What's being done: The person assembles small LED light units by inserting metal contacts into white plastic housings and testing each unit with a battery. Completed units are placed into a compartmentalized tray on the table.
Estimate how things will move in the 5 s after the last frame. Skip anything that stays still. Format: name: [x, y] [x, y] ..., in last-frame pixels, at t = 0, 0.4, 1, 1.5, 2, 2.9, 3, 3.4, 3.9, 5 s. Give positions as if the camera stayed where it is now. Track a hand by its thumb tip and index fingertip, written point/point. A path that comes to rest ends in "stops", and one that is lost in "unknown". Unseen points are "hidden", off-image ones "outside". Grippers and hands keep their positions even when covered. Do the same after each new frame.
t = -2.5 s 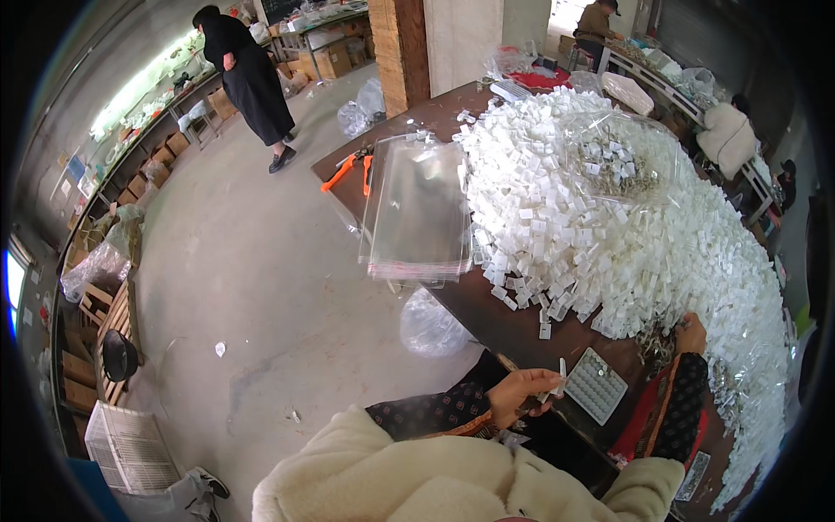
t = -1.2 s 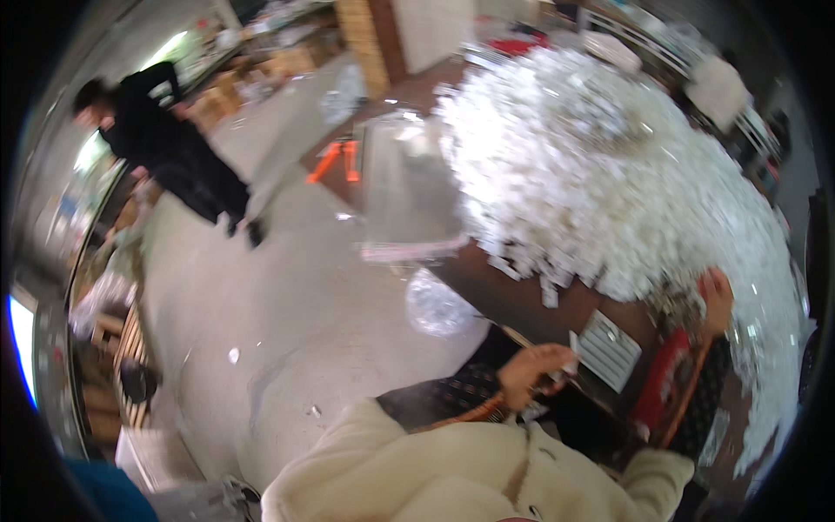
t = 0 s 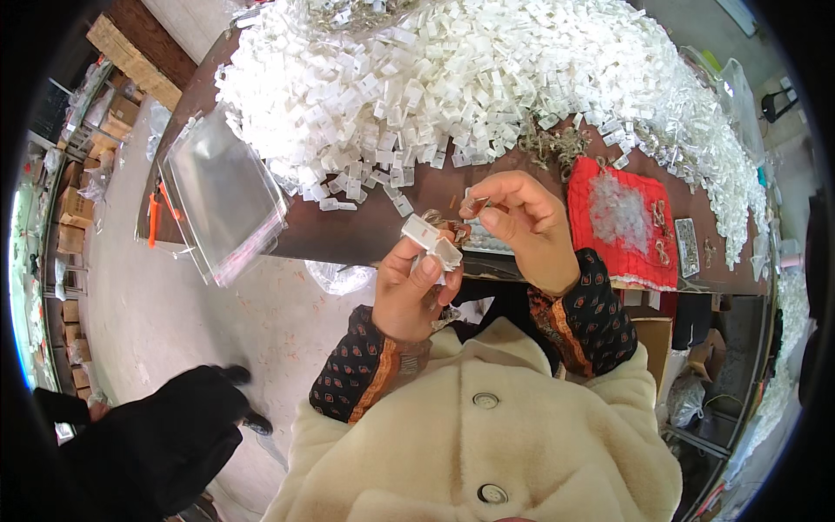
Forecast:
white hinged plastic housing: [432, 243] [423, 257] [437, 275] [432, 267] [433, 266] [428, 242] [426, 244] [420, 249] [419, 252] [418, 255]
coiled LED wire with contact board: [467, 209] [456, 247] [471, 249] [474, 253] [475, 258] [471, 238] [469, 238] [456, 244] [461, 254] [455, 255]
coiled LED wire with contact board: [441, 223] [417, 230] [405, 267] [420, 241] [423, 243] [446, 211] [440, 215] [424, 218] [433, 220] [466, 234]
left hand: [427, 255]/[447, 235] [418, 279]/[438, 251] [436, 292]/[449, 281] [429, 287]/[447, 263] [431, 291]/[447, 262] [438, 248]/[447, 236] [436, 246]/[442, 240] [431, 247]/[439, 247] [426, 252]/[438, 255] [426, 256]/[442, 261]
right hand: [486, 216]/[475, 192] [477, 248]/[471, 222] [473, 262]/[467, 226] [480, 261]/[489, 232] [479, 267]/[493, 236] [475, 245]/[484, 223] [473, 245]/[480, 223] [463, 251]/[469, 223] [462, 268]/[464, 240] [457, 269]/[455, 221]

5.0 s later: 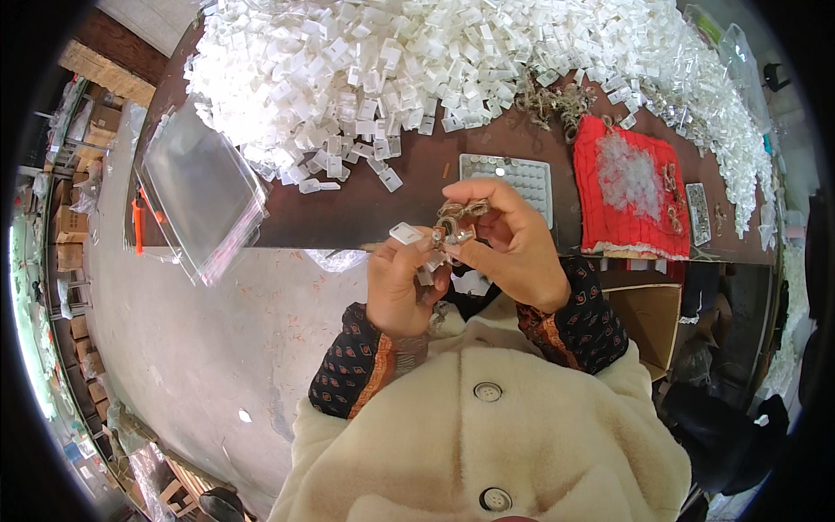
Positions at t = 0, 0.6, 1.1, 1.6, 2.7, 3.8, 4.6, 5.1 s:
white hinged plastic housing: [410, 236] [408, 240] [412, 243] [411, 247] [410, 243] [397, 235] [429, 262] [428, 265]
coiled LED wire with contact board: [451, 234] [452, 246] [448, 244] [447, 240] [448, 243] [484, 230] [480, 249] [477, 261]
coiled LED wire with contact board: [463, 209] [440, 210] [443, 216] [441, 212] [443, 214] [414, 208] stops
left hand: [419, 237]/[438, 240] [418, 239]/[436, 241] [418, 243]/[437, 246] [434, 250]/[433, 247] [424, 242]/[438, 251] [412, 225]/[424, 224] [453, 271]/[452, 264] [439, 272]/[440, 252]
right hand: [455, 251]/[449, 195] [459, 251]/[453, 228] [463, 245]/[456, 230] [465, 238]/[463, 228] [468, 242]/[473, 229] [491, 229]/[499, 222] [477, 281]/[473, 259] [487, 279]/[493, 248]

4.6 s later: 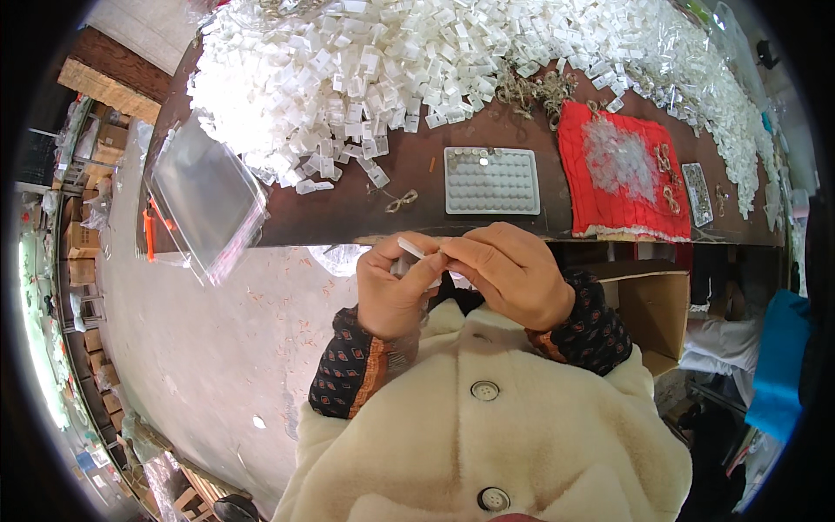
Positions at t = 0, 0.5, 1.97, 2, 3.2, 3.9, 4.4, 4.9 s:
white hinged plastic housing: [414, 249] [411, 250] [420, 249] [420, 249] [422, 249] [428, 227] [431, 218] [434, 214]
coiled LED wire with contact board: [459, 232] [457, 244] [487, 262] [489, 260] [484, 264] [457, 299] [464, 258] [462, 255]
left hand: [437, 256]/[436, 250] [420, 256]/[424, 238] [436, 268]/[411, 261] [436, 266]/[411, 262] [432, 270]/[408, 260] [422, 241]/[425, 232] [422, 229]/[424, 222] [424, 226]/[426, 220]
right hand: [460, 265]/[450, 240] [469, 261]/[470, 230] [456, 272]/[452, 251] [456, 272]/[453, 249] [462, 265]/[469, 244] [461, 266]/[452, 241] [500, 155]/[498, 147] [501, 158]/[496, 152]

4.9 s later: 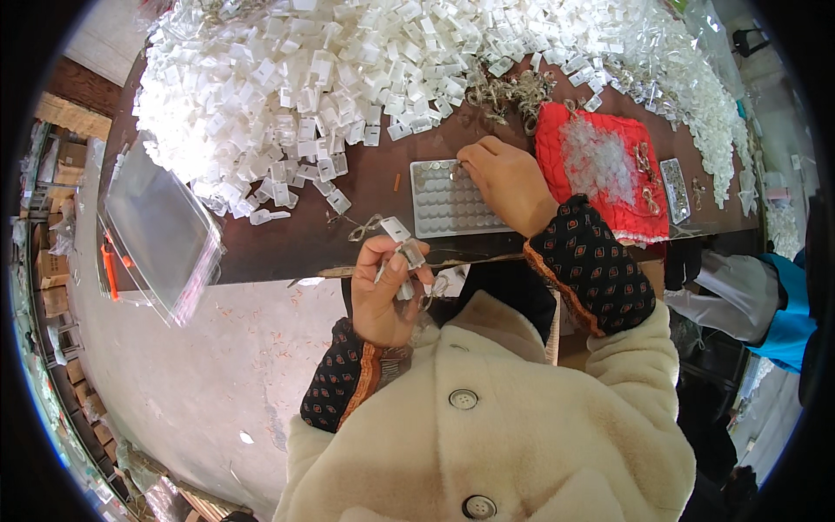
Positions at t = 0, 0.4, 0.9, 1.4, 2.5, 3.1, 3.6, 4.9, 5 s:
white hinged plastic housing: [403, 241] [405, 242] [402, 239] [389, 237] [387, 234] [393, 235] [398, 243] [421, 286] [420, 285]
coiled LED wire with contact board: [437, 284] [437, 286] [435, 279] [425, 276] [422, 301] [428, 281] [426, 301] [435, 331] [434, 329]
small silver button battery: [448, 172] [445, 169] [425, 181] [411, 227] hidden hidden hidden hidden hidden
left hand: [394, 257]/[395, 247] [396, 258]/[395, 247] [393, 255]/[392, 245] [377, 254]/[383, 242] [379, 259]/[382, 248] [380, 254]/[388, 242] [391, 270]/[392, 256] [392, 273]/[413, 258] [393, 268]/[412, 255]
right hand: [472, 168]/[467, 161] [467, 181]/[451, 166] [449, 191]/[436, 178] [430, 226]/[424, 215] [420, 280]/[393, 263] [469, 165]/[464, 157] [422, 257]/[416, 247] [441, 302]/[434, 292] [443, 296]/[434, 292]

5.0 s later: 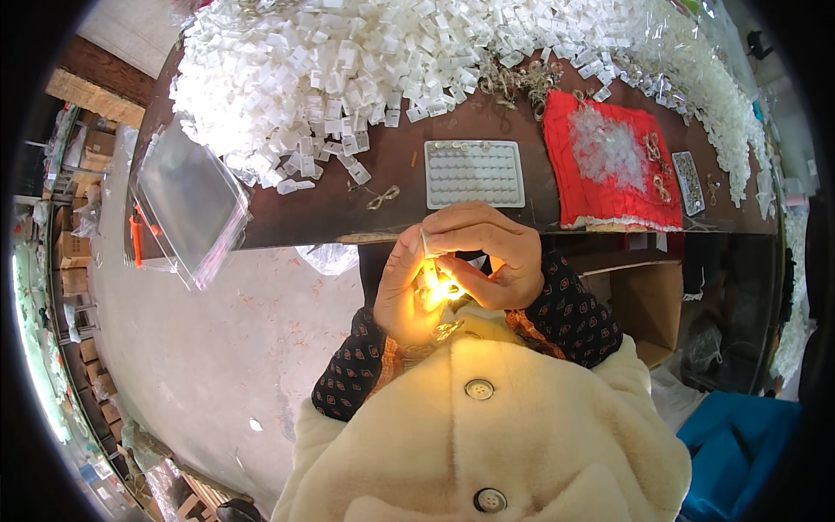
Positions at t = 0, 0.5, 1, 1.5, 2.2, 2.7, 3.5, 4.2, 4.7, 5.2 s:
white hinged plastic housing: [429, 247] [445, 257] [456, 242] [465, 243] [473, 253] [465, 259] [355, 269] [348, 254] [388, 259] [337, 140]
coiled LED wire with contact board: [441, 291] [453, 287] [462, 286] [471, 286] [478, 299] [471, 304] [359, 280] [368, 277] [409, 290] hidden
coiled LED wire with contact board: [382, 197] [382, 197] [382, 197] [382, 197] [382, 197] [382, 197] [373, 215] [363, 234] [421, 243] [498, 211]
left hand: [406, 234]/[425, 225] [415, 238]/[438, 228] [442, 238]/[452, 237] [450, 241]/[455, 236] [454, 255]/[456, 247] [455, 259]/[451, 248] [340, 241]/[344, 240] [352, 231]/[357, 231] [407, 246]/[412, 242] [359, 96]/[363, 95]
right hand: [449, 255]/[439, 244] [453, 257]/[448, 243] [603, 191]/[608, 180] [605, 190]/[609, 176] [491, 245]/[484, 236] [486, 247]/[477, 239] [371, 190]/[363, 178] [379, 230]/[367, 225] [439, 246]/[432, 237] [509, 213]/[512, 206]

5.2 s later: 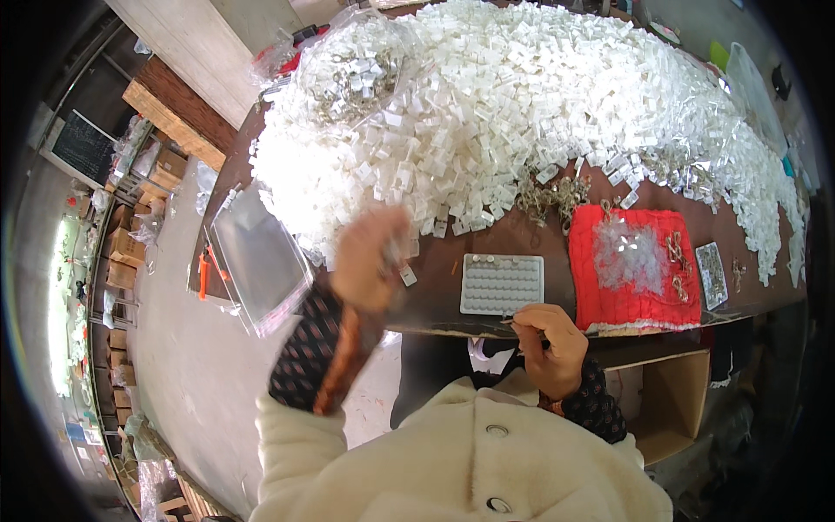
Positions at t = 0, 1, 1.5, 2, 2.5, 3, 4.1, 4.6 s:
coiled LED wire with contact board: [511, 321] [502, 337] [480, 343] [473, 346] [456, 357] [452, 361] [482, 358] [475, 363]
white hinged plastic housing: hidden hidden [472, 324] [450, 331] [440, 354] [435, 348] [434, 334] [434, 331]
left hand: [409, 221]/[413, 219] [393, 266]/[396, 262] [469, 340]/[465, 323] [447, 350]/[446, 330] [452, 369]/[433, 355] [447, 373]/[424, 355] [427, 349]/[424, 341] [425, 338]/[432, 334]
right hand: [521, 323]/[522, 319] [512, 345]/[515, 339] [487, 350]/[490, 336] [486, 354]/[484, 342] [472, 365]/[472, 356] [464, 377]/[458, 358] [456, 360]/[463, 343] [448, 365]/[452, 347]

